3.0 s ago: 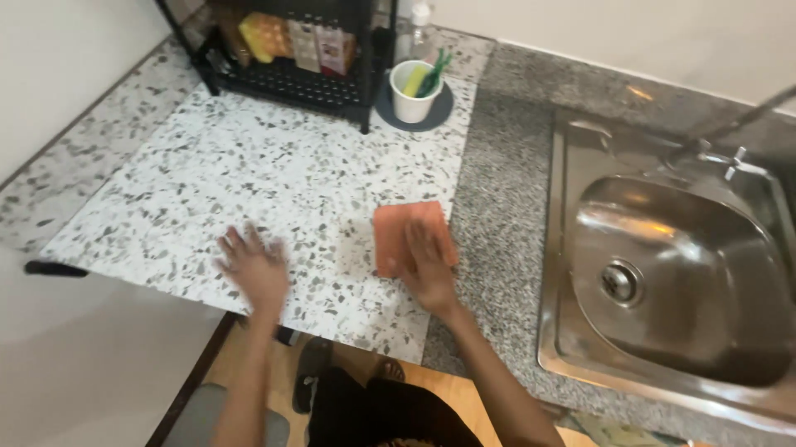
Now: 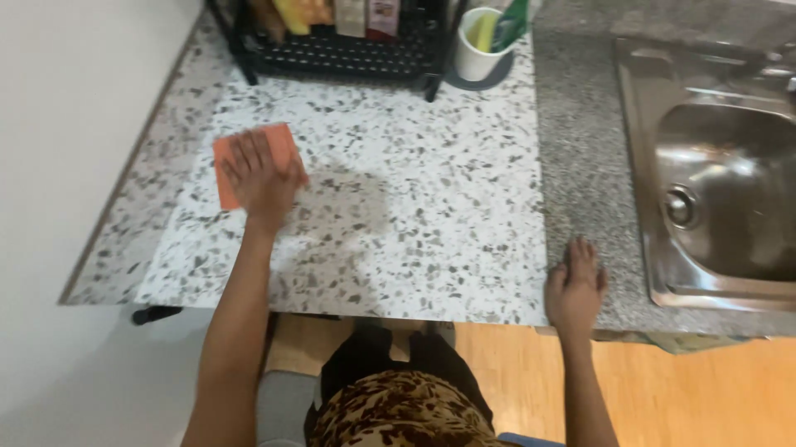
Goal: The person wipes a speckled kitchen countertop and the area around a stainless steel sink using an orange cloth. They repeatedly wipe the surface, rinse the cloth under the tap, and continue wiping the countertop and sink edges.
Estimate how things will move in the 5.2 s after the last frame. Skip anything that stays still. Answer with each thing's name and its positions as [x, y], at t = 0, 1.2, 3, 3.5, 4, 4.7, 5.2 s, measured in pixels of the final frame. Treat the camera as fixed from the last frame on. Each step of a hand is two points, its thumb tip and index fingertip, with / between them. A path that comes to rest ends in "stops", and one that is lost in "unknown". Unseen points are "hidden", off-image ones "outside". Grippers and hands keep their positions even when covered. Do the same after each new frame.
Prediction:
orange cloth: [259, 166] [327, 210] [379, 191] [249, 192] [335, 265] [266, 125] [449, 219]
left hand: [302, 167]/[263, 136] [387, 223]/[357, 184] [397, 181]/[387, 170] [275, 188]/[261, 163] [365, 265]/[357, 241] [299, 107]/[259, 96] [481, 232]/[472, 190]

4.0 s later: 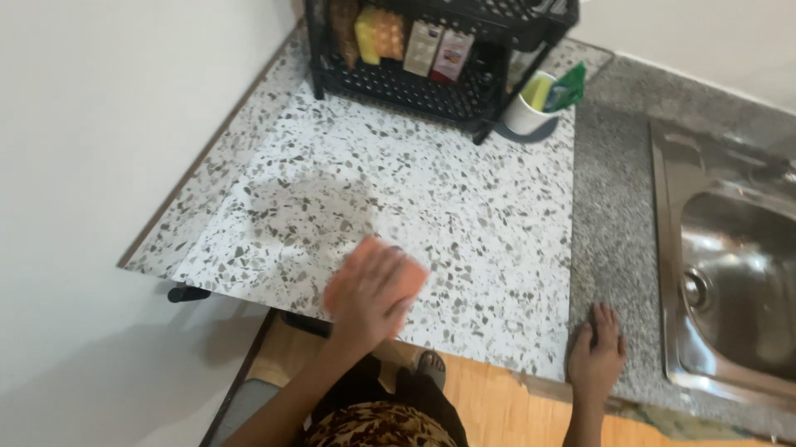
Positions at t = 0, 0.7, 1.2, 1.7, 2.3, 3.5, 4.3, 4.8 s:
orange cloth: [374, 284] [322, 142] [483, 261] [448, 201] [462, 327] [509, 228] [503, 216] [510, 177]
left hand: [401, 290]/[399, 265] [356, 132]/[322, 116] [513, 280]/[510, 238] [481, 217]/[473, 180] [474, 366]/[497, 343] [536, 257]/[537, 219] [519, 234]/[531, 201] [543, 196]/[529, 155]

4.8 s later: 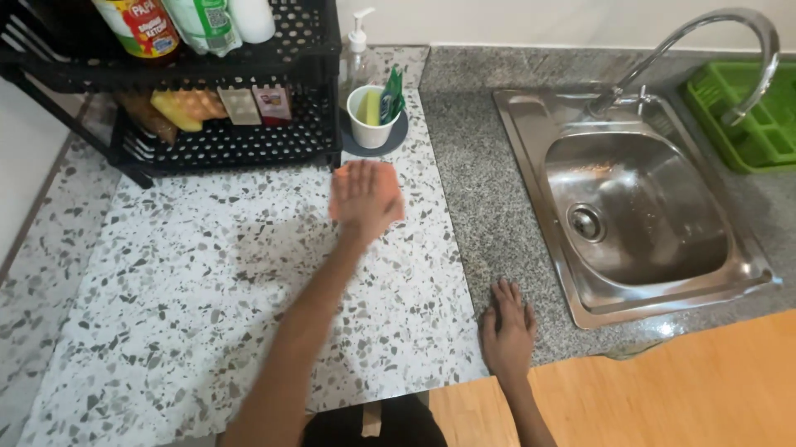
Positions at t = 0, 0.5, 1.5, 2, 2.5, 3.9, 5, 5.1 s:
orange cloth: [366, 192] [388, 269] [277, 342] [280, 301] [205, 350] [294, 350] [361, 342] [366, 345]
left hand: [403, 200]/[376, 164] [426, 286]/[411, 240] [312, 289]/[314, 324] [287, 296]/[307, 285] [235, 348]/[208, 362] [285, 336]/[270, 314] [312, 338]/[278, 321] [307, 347]/[268, 318]
right hand: [493, 312]/[493, 288] [495, 315]/[492, 290] [490, 316]/[491, 290] [495, 316]/[495, 293] [497, 316]/[495, 293] [497, 320]/[497, 296] [338, 356]/[355, 313] [344, 366]/[354, 321]

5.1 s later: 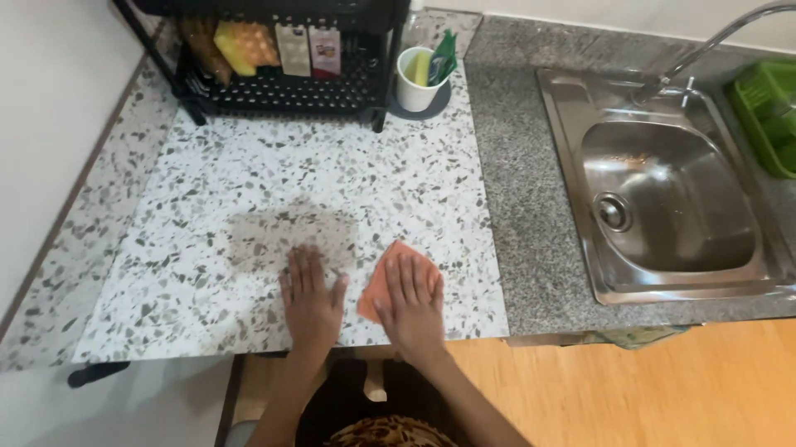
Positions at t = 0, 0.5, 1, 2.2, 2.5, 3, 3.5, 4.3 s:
orange cloth: [399, 284] [516, 192] [528, 244] [618, 199] [567, 176] [482, 139] [518, 85] [533, 286]
left hand: [344, 280]/[312, 249] [358, 264]/[321, 237] [372, 233]/[330, 214] [371, 231]/[327, 214] [376, 231]/[330, 211] [380, 222]/[334, 204] stops
right hand: [377, 301]/[390, 261] [494, 189]/[516, 171] [515, 230]/[510, 240] [626, 218]/[615, 201] [561, 185]/[574, 158] [496, 141]/[489, 137] [509, 88]/[517, 69] [545, 344]/[512, 282]

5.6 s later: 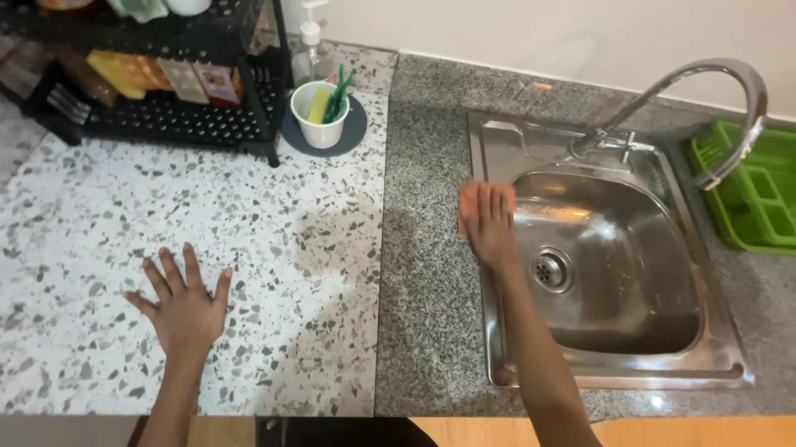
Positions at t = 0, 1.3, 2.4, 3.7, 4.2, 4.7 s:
orange cloth: [486, 209] [457, 196] [509, 353] [454, 257] [420, 259] [347, 261]
right hand: [466, 217]/[482, 189] [437, 206]/[450, 181] [551, 348]/[547, 321] [415, 270]/[438, 235] [409, 264]/[391, 253] [324, 271]/[322, 266]

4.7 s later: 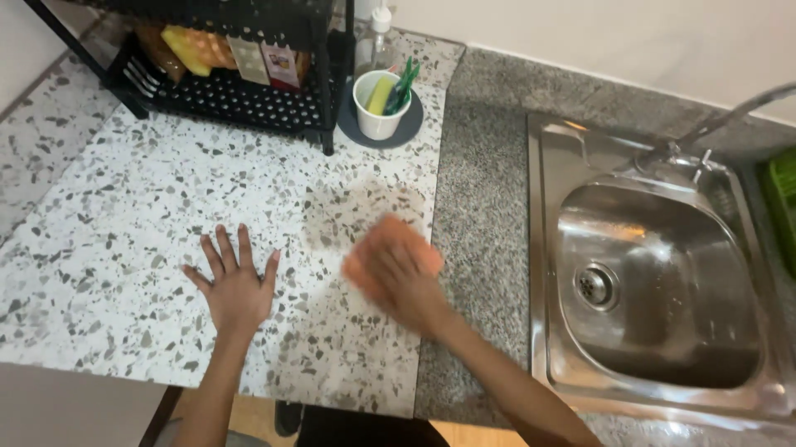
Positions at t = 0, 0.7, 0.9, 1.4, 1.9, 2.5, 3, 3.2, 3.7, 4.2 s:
orange cloth: [392, 261] [445, 150] [389, 244] [454, 239] [459, 410] [540, 368] [531, 271] [526, 276] [543, 352] [504, 375]
right hand: [368, 267]/[368, 263] [420, 146]/[424, 134] [364, 261]/[356, 237] [468, 236]/[423, 238] outside/[436, 410] [561, 336]/[582, 320] [514, 252]/[549, 239] [499, 261]/[535, 241] [518, 337]/[540, 300] [473, 384]/[486, 342]

